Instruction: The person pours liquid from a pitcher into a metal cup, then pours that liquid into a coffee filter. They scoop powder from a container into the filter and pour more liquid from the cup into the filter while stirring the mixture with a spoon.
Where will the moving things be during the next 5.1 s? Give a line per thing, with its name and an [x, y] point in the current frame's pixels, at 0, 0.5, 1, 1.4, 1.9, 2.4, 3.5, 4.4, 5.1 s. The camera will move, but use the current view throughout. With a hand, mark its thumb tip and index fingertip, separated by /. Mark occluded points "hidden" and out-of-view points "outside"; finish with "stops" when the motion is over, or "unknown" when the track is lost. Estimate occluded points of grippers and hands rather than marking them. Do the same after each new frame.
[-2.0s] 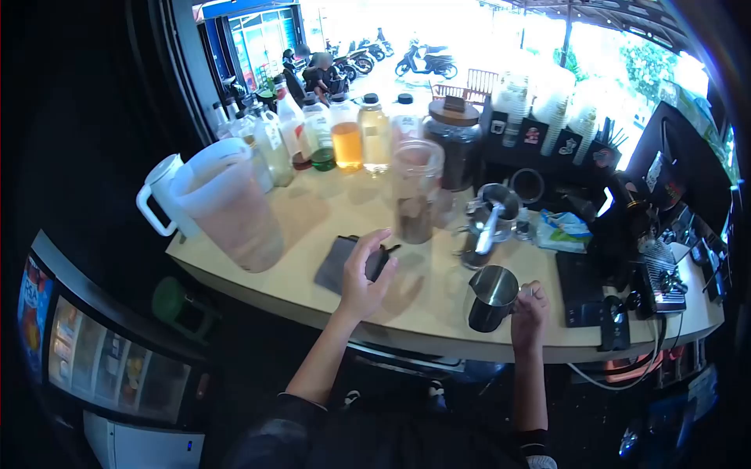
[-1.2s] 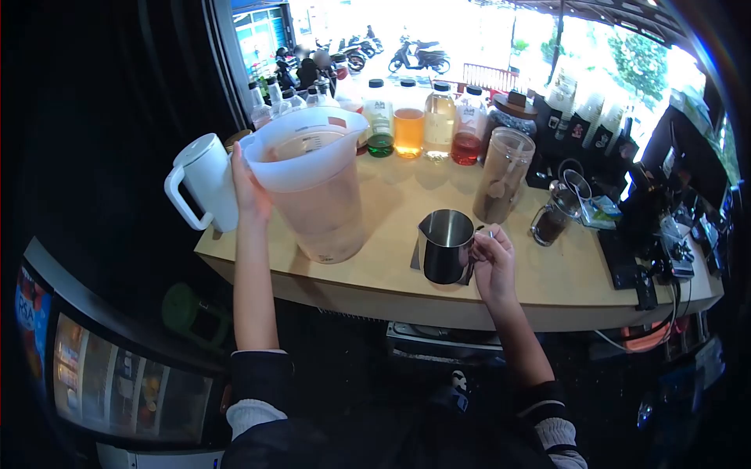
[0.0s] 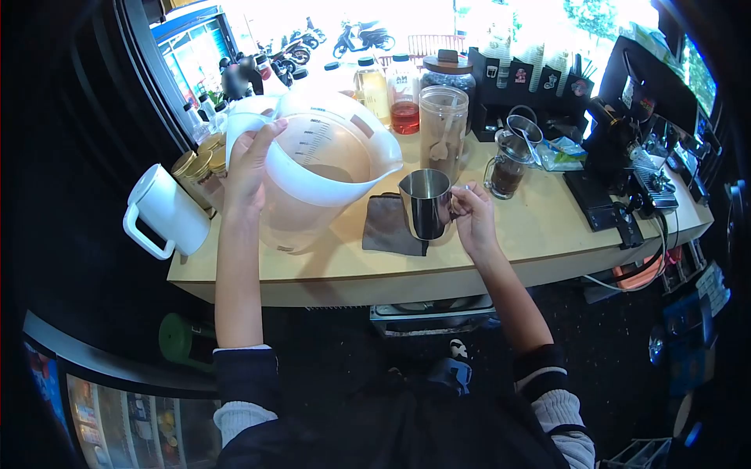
large translucent plastic pitcher: [315, 170] [351, 166] [364, 170] [371, 174] [371, 174] [368, 176] [363, 178] [283, 177] [250, 196]
stainless steel cup with spout and handle: [426, 211] [442, 205] [447, 211] [454, 217] [454, 218] [453, 219] [451, 220] [405, 195] [356, 205]
left hand: [279, 119]/[276, 110] [342, 121]/[325, 106] [373, 133]/[348, 114] [396, 141]/[371, 120] [395, 142]/[373, 123] [396, 144]/[371, 125] [394, 147]/[369, 128] [231, 126]/[243, 123] [170, 182]/[190, 167]

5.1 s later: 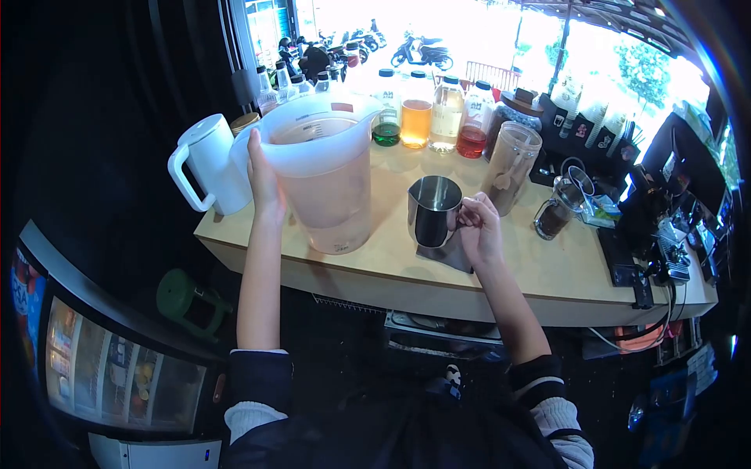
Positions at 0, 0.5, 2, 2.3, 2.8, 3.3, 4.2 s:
stainless steel cup with spout and handle: [434, 211] [513, 242] [625, 162] [620, 161] [623, 160] stops
metal spoon: [584, 195] [584, 195] [588, 168] [587, 167] [587, 168] [588, 169] [591, 174]
left hand: [251, 131]/[271, 125] [394, 208]/[355, 180] [595, 172]/[599, 161] [594, 170]/[597, 159] [595, 172]/[597, 161] [595, 173]/[599, 161] [602, 178]/[600, 168]
right hand: [467, 199]/[477, 209] [531, 240]/[540, 250] [621, 158]/[626, 161] [611, 154]/[617, 155] [613, 155]/[621, 158] stops

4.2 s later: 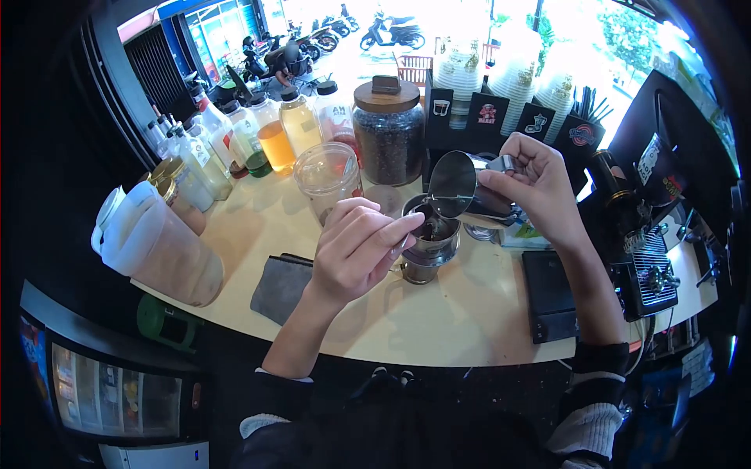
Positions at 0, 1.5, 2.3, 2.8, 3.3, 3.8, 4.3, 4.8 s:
stainless steel cup with spout and handle: [469, 189] [500, 206] [470, 258] [463, 268] stops
metal spoon: [411, 223] [405, 236] [401, 238] [445, 252] [459, 238] [455, 242] [474, 245] [474, 239]
left hand: [418, 236]/[416, 216] [403, 241]/[416, 222] [397, 252]/[406, 237] [435, 273]/[451, 258] [392, 223]/[392, 229] [391, 218]/[401, 234] [391, 222]/[398, 235] [379, 219]/[384, 231]
right hand: [481, 174]/[505, 174] [516, 194]/[535, 204] [496, 260]/[503, 272] [457, 281]/[463, 233] [461, 253]/[458, 238] [460, 268]/[458, 254] [507, 254]/[494, 242] [518, 230]/[498, 223]

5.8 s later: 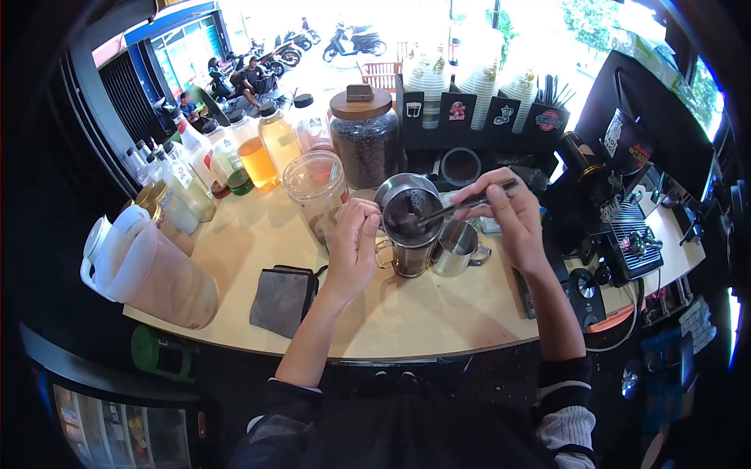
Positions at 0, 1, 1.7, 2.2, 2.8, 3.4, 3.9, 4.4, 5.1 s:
right hand: [489, 185]/[471, 188] [477, 191]/[461, 200] [496, 172]/[477, 180] [488, 185]/[470, 193] [483, 189]/[467, 196] [483, 182]/[467, 195] [487, 175]/[469, 185] [480, 179]/[463, 188] [486, 172]/[472, 183]

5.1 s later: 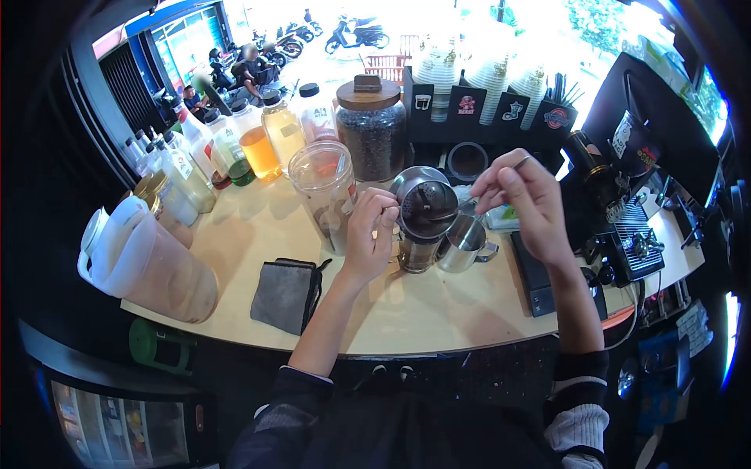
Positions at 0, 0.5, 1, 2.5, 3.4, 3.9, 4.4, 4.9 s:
metal drip coffee filter: [425, 203] [419, 205] [426, 205] [431, 212] [426, 214] [424, 214] [423, 211] [428, 218]
metal spoon: [472, 200] [465, 206] [473, 211] [480, 218] [474, 208] stops
left hand: [398, 206]/[394, 210] [389, 212]/[388, 216] [406, 214]/[399, 216] [403, 226]/[398, 228] [393, 224]/[392, 227] [391, 222]/[390, 225] [388, 220]/[390, 222] [400, 221]/[395, 224]
right hand: [505, 168]/[489, 179] [481, 190]/[471, 198] [477, 201]/[476, 203] [507, 190]/[493, 201] [515, 165]/[497, 177] [513, 166]/[494, 176] [526, 176]/[507, 182] [502, 182]/[487, 193]

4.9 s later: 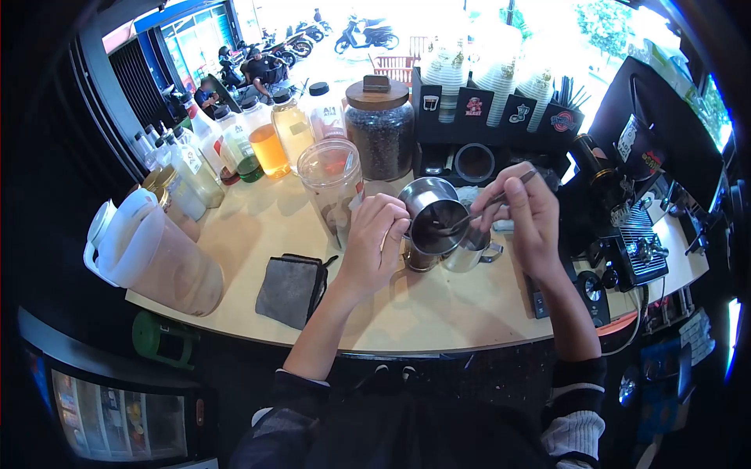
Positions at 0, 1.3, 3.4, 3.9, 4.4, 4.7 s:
metal spoon: [483, 208] [468, 204] [469, 201] [463, 203] [473, 209] [476, 206]
right hand: [506, 181]/[492, 192] [475, 175]/[470, 188] [478, 152]/[472, 172] [468, 177]/[464, 189] [493, 169]/[481, 183] [496, 165]/[483, 180]

